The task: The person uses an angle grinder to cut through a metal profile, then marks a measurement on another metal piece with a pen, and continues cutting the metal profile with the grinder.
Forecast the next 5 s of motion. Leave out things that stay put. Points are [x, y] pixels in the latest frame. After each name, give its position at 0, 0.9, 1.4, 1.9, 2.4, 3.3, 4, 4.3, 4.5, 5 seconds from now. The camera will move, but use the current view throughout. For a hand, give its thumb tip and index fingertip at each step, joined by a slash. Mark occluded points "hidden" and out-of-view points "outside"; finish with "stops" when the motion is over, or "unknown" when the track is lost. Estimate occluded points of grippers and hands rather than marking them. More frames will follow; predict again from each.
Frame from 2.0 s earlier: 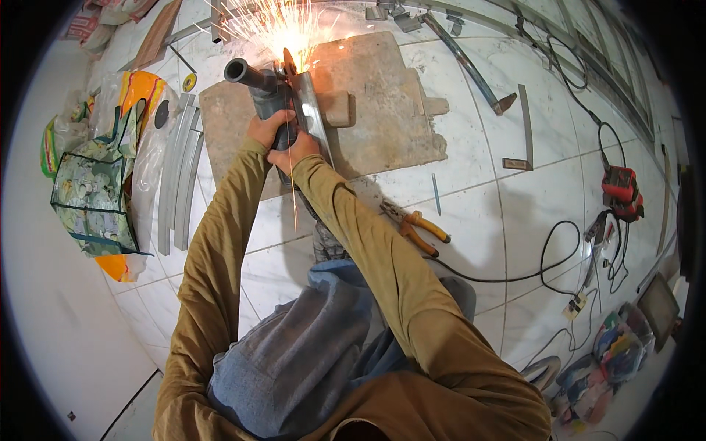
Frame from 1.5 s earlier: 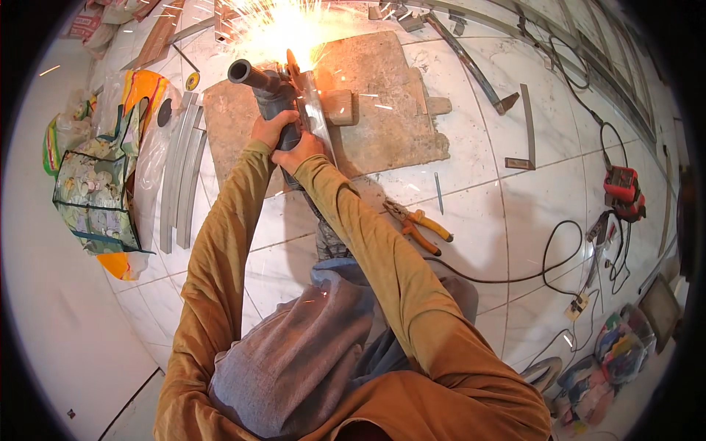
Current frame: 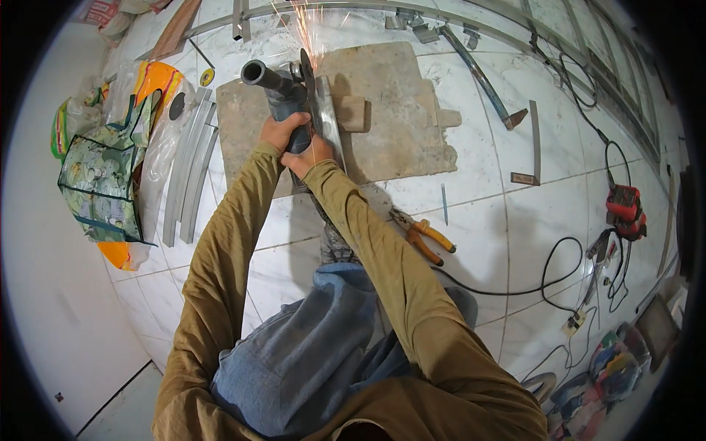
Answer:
dark gray angle grinder: [289, 101] [290, 102] [291, 103] [288, 105] [289, 105] [521, 201] [553, 210] [541, 290] [549, 303] [560, 331]
short silver metal profile: [328, 116] [328, 116] [328, 116] [328, 116] [328, 116] [328, 116] [345, 146] [353, 145] [364, 137] [382, 134]
left hand: [306, 115]/[303, 116] [306, 116]/[305, 115] [306, 117]/[304, 116] [306, 119]/[303, 119] [306, 120]/[303, 120] [203, 267]/[205, 235] [327, 172]/[343, 155] [357, 141]/[369, 136] [363, 124]/[371, 120] [350, 126]/[375, 107]
right hand: [282, 156]/[300, 133] [283, 155]/[302, 134] [287, 157]/[303, 139] [285, 159]/[301, 142] [284, 158]/[303, 137] [476, 274]/[505, 236] [527, 294]/[557, 279] [491, 349]/[532, 329] [500, 349]/[531, 336] [508, 361]/[530, 350]

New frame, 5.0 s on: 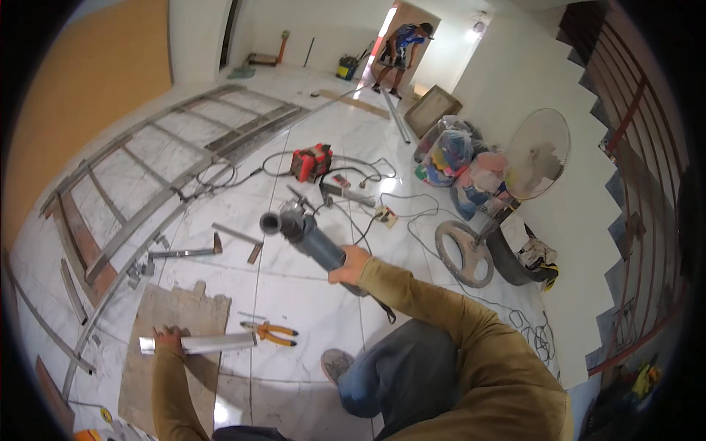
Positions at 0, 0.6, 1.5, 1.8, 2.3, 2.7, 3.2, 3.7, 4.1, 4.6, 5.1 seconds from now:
dark gray angle grinder: [313, 241] [315, 240] [290, 219] [206, 196] [118, 397] [153, 394] [152, 389] [147, 385] [149, 386] [148, 383] [147, 380]
short silver metal profile: [201, 344] [152, 317] [181, 333] [171, 338] stops
left hand: [181, 356]/[174, 333] [158, 341]/[143, 340] [200, 351]/[181, 341] [204, 397]/[200, 390] [145, 384]/[156, 366] [146, 401]/[160, 381] [140, 399]/[154, 388] [158, 382]/[163, 393] stops
right hand: [328, 279]/[334, 262] [332, 271]/[333, 263] [306, 252]/[309, 234] [241, 242]/[242, 202] [152, 421]/[151, 402] [178, 423]/[173, 410] [171, 417]/[169, 405] [172, 413]/[174, 407] stops

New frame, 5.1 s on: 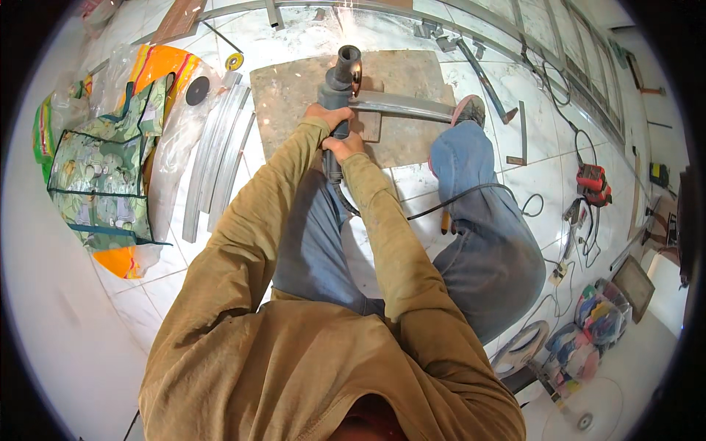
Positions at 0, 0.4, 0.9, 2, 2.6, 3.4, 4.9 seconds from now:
dark gray angle grinder: [335, 98] [335, 100] [338, 99] [335, 102] [316, 104] [333, 117] [616, 154]
short silver metal profile: [402, 105] [402, 105] [402, 105] [402, 105] [402, 105] [402, 105] [392, 124]
left hand: [348, 115]/[330, 120] [343, 117]/[326, 119] [353, 115]/[335, 117] [352, 118]/[334, 120] [339, 115]/[331, 111] [304, 147]/[308, 147] [393, 123]/[381, 119]
right hand: [321, 142]/[325, 137] [320, 142]/[323, 138] [330, 143]/[332, 140] [326, 144]/[329, 140] [310, 148]/[323, 133] [321, 153]/[332, 145] [602, 205]/[577, 146]

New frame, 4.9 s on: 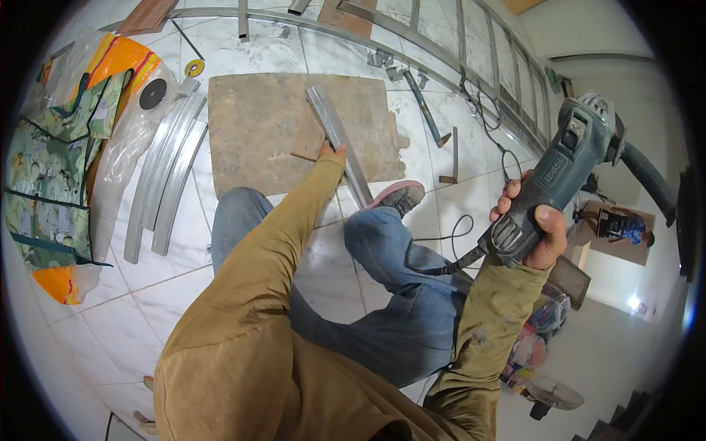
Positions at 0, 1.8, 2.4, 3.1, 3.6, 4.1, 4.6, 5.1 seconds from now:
dark gray angle grinder: [555, 176] [420, 156] [418, 163] [309, 161] [306, 154] [304, 141] stops
short silver metal profile: [340, 147] [332, 141] [344, 175] [336, 154] stops
small wooden block: [310, 136] [323, 131] [338, 127] stops
left hand: [342, 146]/[330, 141] [309, 149]/[299, 120] [347, 194]/[335, 185] [280, 157]/[311, 164] [294, 146]/[311, 147] [319, 145]/[311, 137] stops
right hand: [545, 211]/[524, 172] [410, 182]/[400, 181] [405, 195]/[396, 191] [319, 195]/[307, 195] [305, 189]/[308, 170] [300, 178]/[303, 167] stops

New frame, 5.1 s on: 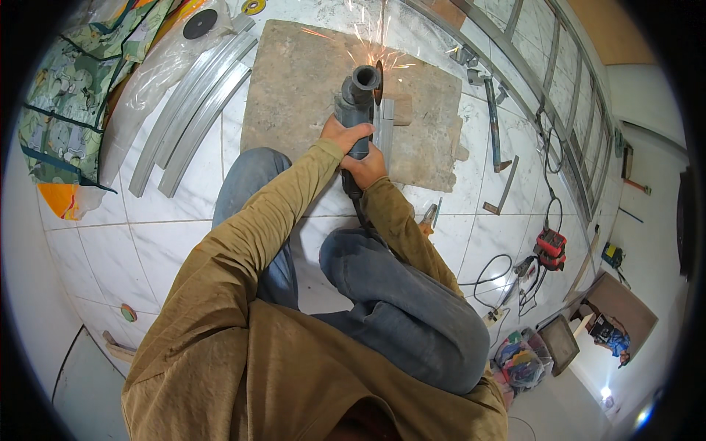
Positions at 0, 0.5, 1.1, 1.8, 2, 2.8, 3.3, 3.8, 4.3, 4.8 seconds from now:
left hand: [371, 127]/[364, 113] [371, 126]/[366, 112] [373, 130]/[366, 119] [376, 131]/[369, 120] [374, 131]/[365, 120] [372, 134]/[367, 122] [370, 137]/[361, 124] [371, 138]/[364, 127] [370, 139]/[363, 130] [373, 137]/[367, 126]
right hand: [339, 156]/[344, 146] [340, 155]/[346, 143] [342, 160]/[349, 151] [344, 161]/[348, 150] [342, 160]/[347, 150] [342, 164]/[349, 151] [340, 166]/[346, 153] [341, 166]/[347, 154] [341, 168]/[346, 156] [345, 171]/[351, 155]

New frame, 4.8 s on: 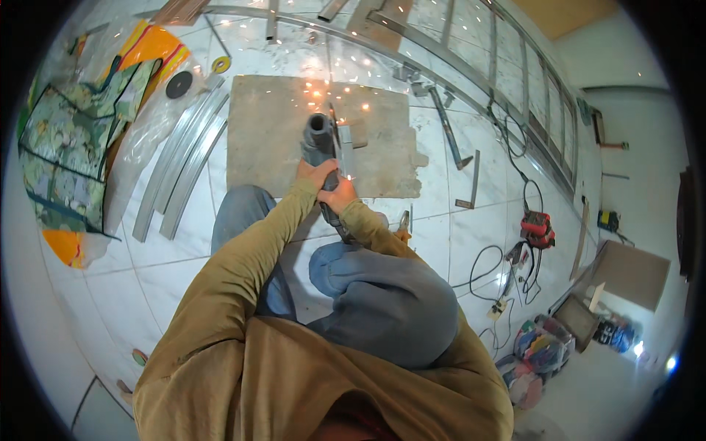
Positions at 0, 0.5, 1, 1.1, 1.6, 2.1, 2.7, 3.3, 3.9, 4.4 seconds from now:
dark gray angle grinder: [320, 152] [332, 146] [424, 163] [449, 185] [457, 208] stops
short silver metal profile: [347, 160] [347, 160] [340, 169] [344, 180] [348, 171] [363, 108] [351, 164] [348, 168] [348, 173] [335, 164]
orange-handled pliers: [403, 230] [403, 230] [403, 230] [403, 230] [403, 230] [403, 230] [405, 231] [404, 220] [404, 220] [390, 208]
left hand: [334, 159]/[329, 151] [314, 146]/[334, 143] [353, 192]/[343, 181] [341, 204]/[329, 193] [363, 189]/[347, 175] [357, 126]/[354, 94] [317, 174]/[329, 151] [313, 167]/[333, 148] [310, 167]/[326, 151] [294, 162]/[309, 143]
right hand: [316, 193]/[320, 179] [331, 184]/[340, 168] [404, 194]/[420, 190] [420, 202]/[436, 203] [430, 214]/[441, 219] [431, 222]/[451, 226] [398, 247]/[399, 241] [410, 243]/[410, 233] [415, 241]/[413, 228] [398, 233]/[398, 218]

